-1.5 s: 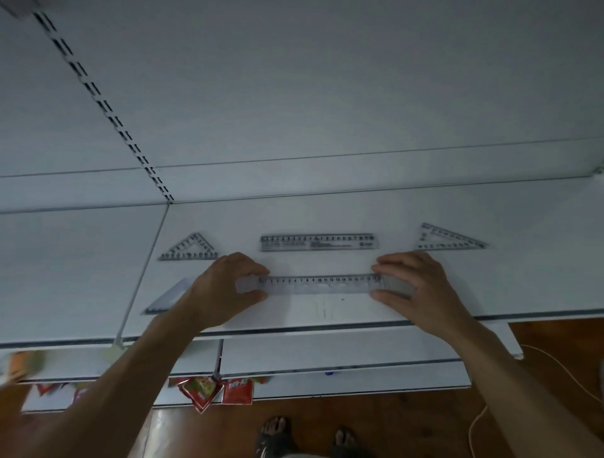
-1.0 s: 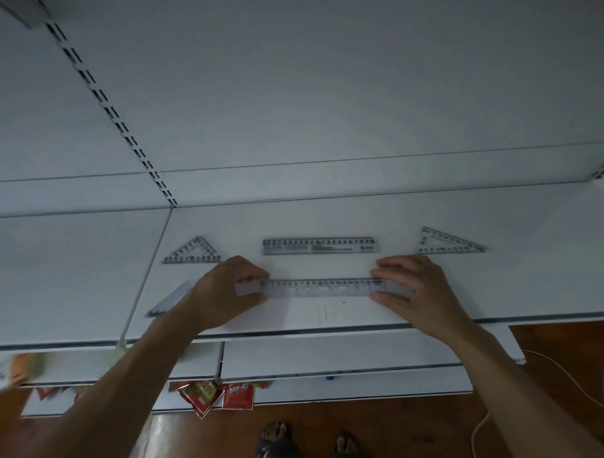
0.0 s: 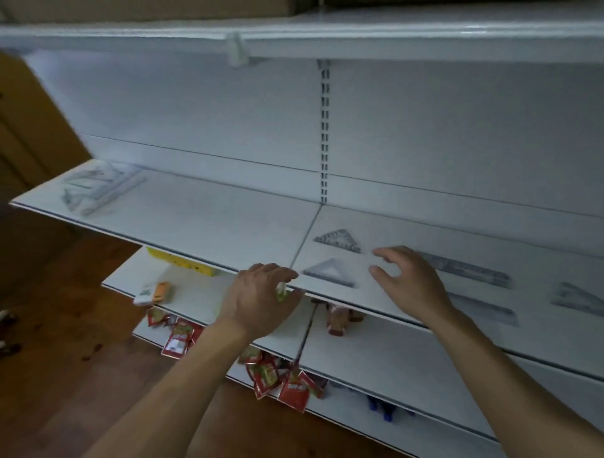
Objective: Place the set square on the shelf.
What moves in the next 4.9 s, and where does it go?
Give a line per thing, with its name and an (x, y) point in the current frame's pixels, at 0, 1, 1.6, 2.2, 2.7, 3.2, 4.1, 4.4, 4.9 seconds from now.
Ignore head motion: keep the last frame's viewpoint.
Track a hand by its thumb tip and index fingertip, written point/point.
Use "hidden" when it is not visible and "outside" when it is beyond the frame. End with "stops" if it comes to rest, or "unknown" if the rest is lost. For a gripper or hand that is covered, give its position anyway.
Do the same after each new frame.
clear set square with black markings: hidden (106, 210) (106, 210) (103, 216) (67, 189) (89, 195) (231, 316) (307, 312) (347, 255)
left hand: (303, 288)/(296, 277) (37, 233)/(39, 220) (55, 192)/(66, 185) (47, 198)/(64, 191) (33, 179)/(50, 182) (58, 188)/(65, 185) (203, 306)/(208, 307) (282, 299)/(286, 299) (329, 251)/(333, 247)
right hand: (371, 266)/(371, 251) (90, 208)/(98, 197) (72, 207)/(96, 191) (69, 228)/(80, 216) (55, 188)/(30, 183) (70, 197)/(69, 199) (215, 336)/(214, 331) (302, 325)/(295, 324) (357, 270)/(360, 260)

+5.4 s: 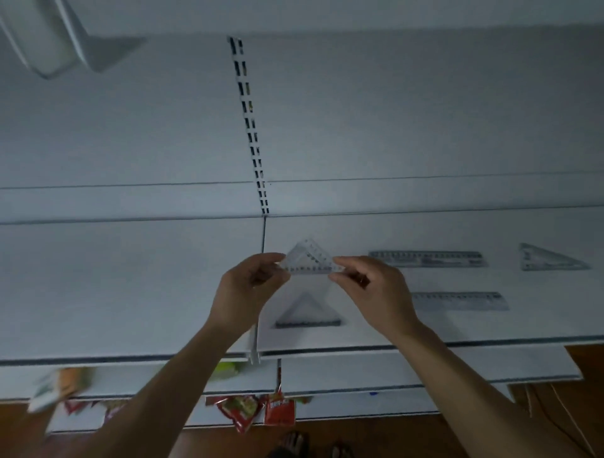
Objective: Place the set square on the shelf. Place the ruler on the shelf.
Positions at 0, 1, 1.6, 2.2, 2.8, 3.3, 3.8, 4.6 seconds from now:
clear set square with black markings: (309, 259) (302, 261) (302, 261) (296, 265) stops
left hand: (284, 274)/(283, 258) (281, 269)/(276, 257) (281, 269)/(277, 261) (246, 286)/(239, 269) outside outside outside outside
right hand: (332, 276)/(334, 261) (320, 271)/(324, 265) (325, 270)/(328, 265) (293, 257)/(291, 243) outside/(13, 315) outside outside outside

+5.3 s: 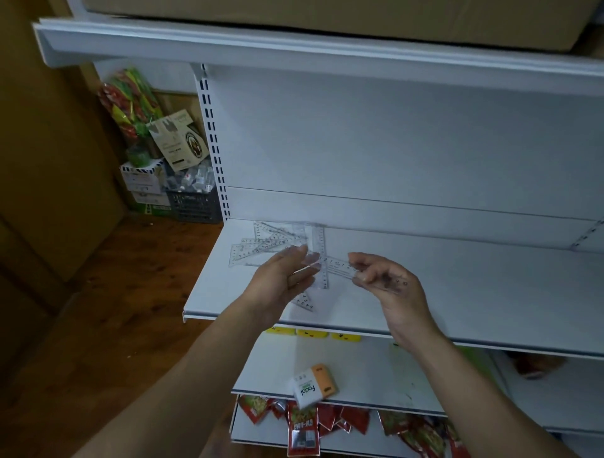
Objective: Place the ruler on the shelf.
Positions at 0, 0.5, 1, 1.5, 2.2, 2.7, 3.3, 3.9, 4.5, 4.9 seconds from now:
clear ruler with black numbers: (347, 269) (324, 258) (350, 267) (564, 321) outside outside outside outside outside outside
left hand: (307, 246)/(308, 246) (288, 249)/(286, 236) (307, 254)/(309, 248) (514, 297)/(511, 290) outside outside outside outside outside outside
right hand: (355, 282)/(364, 282) (359, 267)/(347, 268) (384, 278)/(378, 278) outside outside outside outside outside outside outside

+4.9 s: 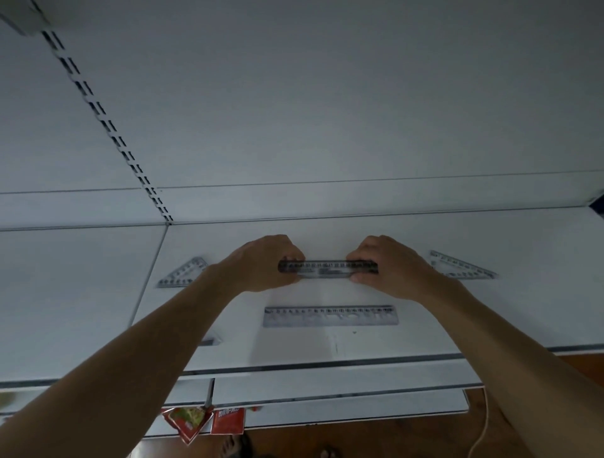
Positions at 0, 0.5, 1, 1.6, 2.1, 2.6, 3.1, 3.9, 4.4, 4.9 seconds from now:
left hand: (299, 273)/(299, 266) (285, 263)/(286, 245) (79, 342)/(76, 313) outside outside outside outside outside outside outside
right hand: (348, 273)/(343, 255) (337, 260)/(335, 241) (136, 281)/(142, 257) outside outside outside outside outside outside outside

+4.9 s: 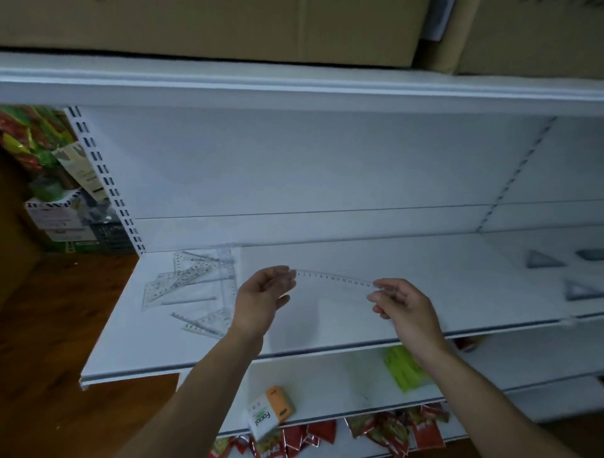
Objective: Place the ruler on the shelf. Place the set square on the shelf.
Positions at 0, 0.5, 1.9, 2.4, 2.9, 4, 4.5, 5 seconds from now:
frosted flexible ruler: (333, 281) (573, 309) outside outside outside outside outside hidden
left hand: (288, 279)/(290, 271) (518, 295)/(517, 289) outside outside outside outside outside outside/(582, 395)
right hand: (372, 296)/(372, 286) outside outside outside outside outside outside (585, 343)/(548, 322)

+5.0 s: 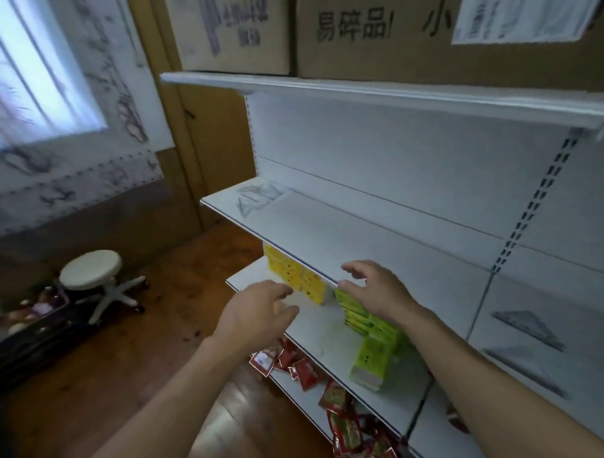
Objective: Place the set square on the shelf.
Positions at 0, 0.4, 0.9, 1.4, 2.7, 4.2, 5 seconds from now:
frosted translucent set square: hidden hidden hidden (239, 205) (258, 175) (346, 267) (580, 410)
left hand: (298, 302)/(295, 284) (237, 261)/(236, 251) (220, 210)/(220, 207) (216, 195)/(220, 193) (228, 177)/(234, 180) (332, 249)/(339, 250) (563, 381)/(575, 384)
right hand: (339, 280)/(340, 265) (267, 244)/(270, 234) (229, 204)/(237, 198) (221, 209)/(234, 203) (255, 175)/(254, 175) (352, 262)/(347, 262) outside/(601, 412)

